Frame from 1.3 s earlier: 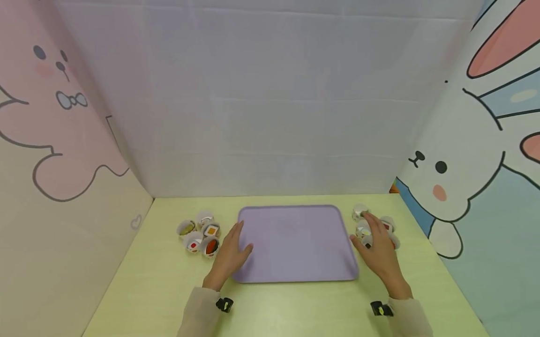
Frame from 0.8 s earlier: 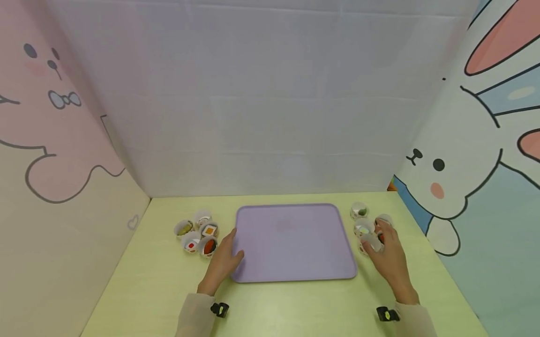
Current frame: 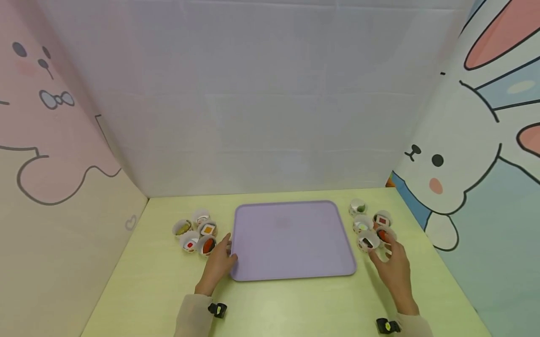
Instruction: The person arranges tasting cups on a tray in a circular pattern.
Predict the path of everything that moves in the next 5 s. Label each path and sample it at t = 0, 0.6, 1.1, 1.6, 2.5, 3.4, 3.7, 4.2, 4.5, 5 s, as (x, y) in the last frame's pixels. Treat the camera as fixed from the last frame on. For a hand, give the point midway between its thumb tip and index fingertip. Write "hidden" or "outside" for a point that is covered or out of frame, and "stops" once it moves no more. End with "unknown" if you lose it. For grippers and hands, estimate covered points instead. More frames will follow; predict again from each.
white tasting cup with dark-striped sushi: (369, 242) (369, 242) (369, 242) (366, 242) (361, 242) (363, 244) (364, 244) (361, 234) (356, 227) (343, 218)
right hand: (376, 243) (374, 245) (370, 246) (367, 245) (361, 242) (361, 244) (363, 244) (359, 233) (354, 227) (342, 217)

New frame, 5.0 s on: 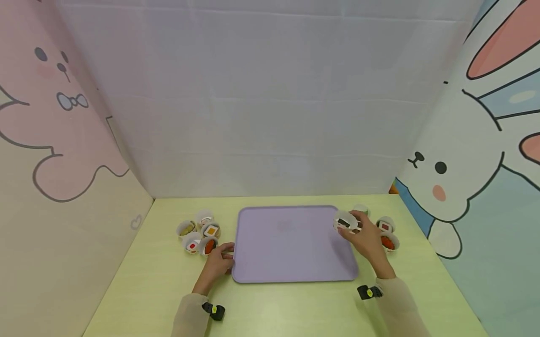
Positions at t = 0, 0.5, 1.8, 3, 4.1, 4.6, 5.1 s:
white tasting cup with dark-striped sushi: (345, 222) (332, 216) (296, 205) (288, 210) stops
right hand: (344, 221) (330, 216) (294, 205) (288, 210) (292, 207) (294, 207) (299, 207)

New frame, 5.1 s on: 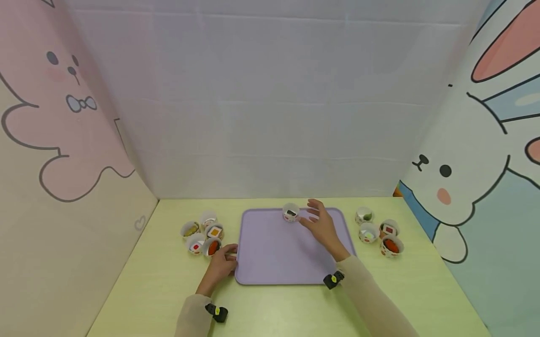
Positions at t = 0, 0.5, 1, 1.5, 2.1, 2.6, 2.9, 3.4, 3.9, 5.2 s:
right hand: (302, 209) (310, 213) (324, 214) (344, 216) (378, 219) (397, 228) (401, 232) (398, 239) (400, 239) (388, 245)

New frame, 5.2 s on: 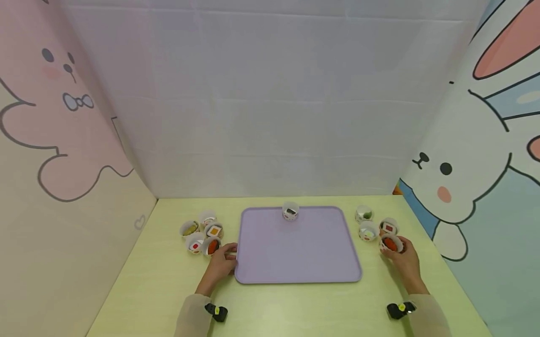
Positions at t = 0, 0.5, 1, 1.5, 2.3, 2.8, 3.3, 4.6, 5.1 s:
white tasting cup with red roe sushi: (391, 244) (389, 244) (388, 245) (387, 246) (388, 246) (388, 240) (385, 232) (349, 219) (338, 214)
right hand: (389, 244) (385, 244) (386, 246) (385, 247) (385, 247) (385, 242) (380, 234) (345, 220) (334, 215)

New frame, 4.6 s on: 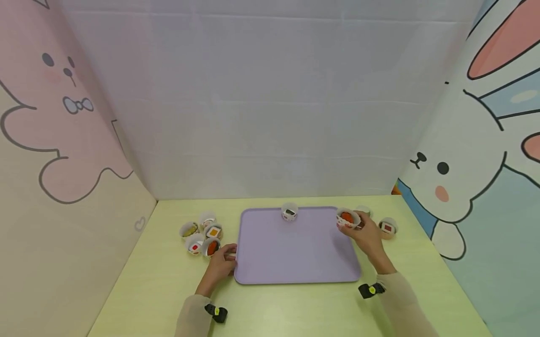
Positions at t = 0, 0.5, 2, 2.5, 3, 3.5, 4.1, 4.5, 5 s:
white tasting cup with red roe sushi: (348, 219) (337, 214) (312, 215) (309, 216) stops
right hand: (344, 220) (333, 215) (310, 216) (307, 217) (306, 218) (306, 216) (306, 214) (309, 211) (313, 207)

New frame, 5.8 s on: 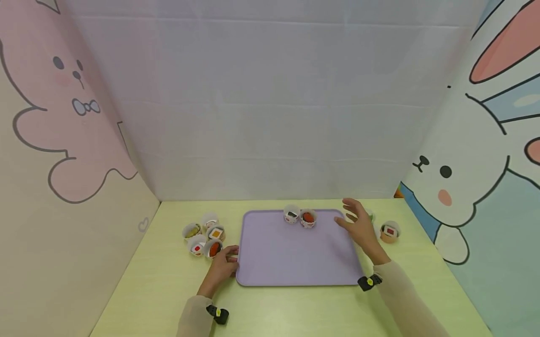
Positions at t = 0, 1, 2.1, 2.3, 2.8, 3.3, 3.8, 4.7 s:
right hand: (339, 208) (377, 213) (403, 217) (403, 220) (394, 227) (388, 227) (387, 229) (396, 223)

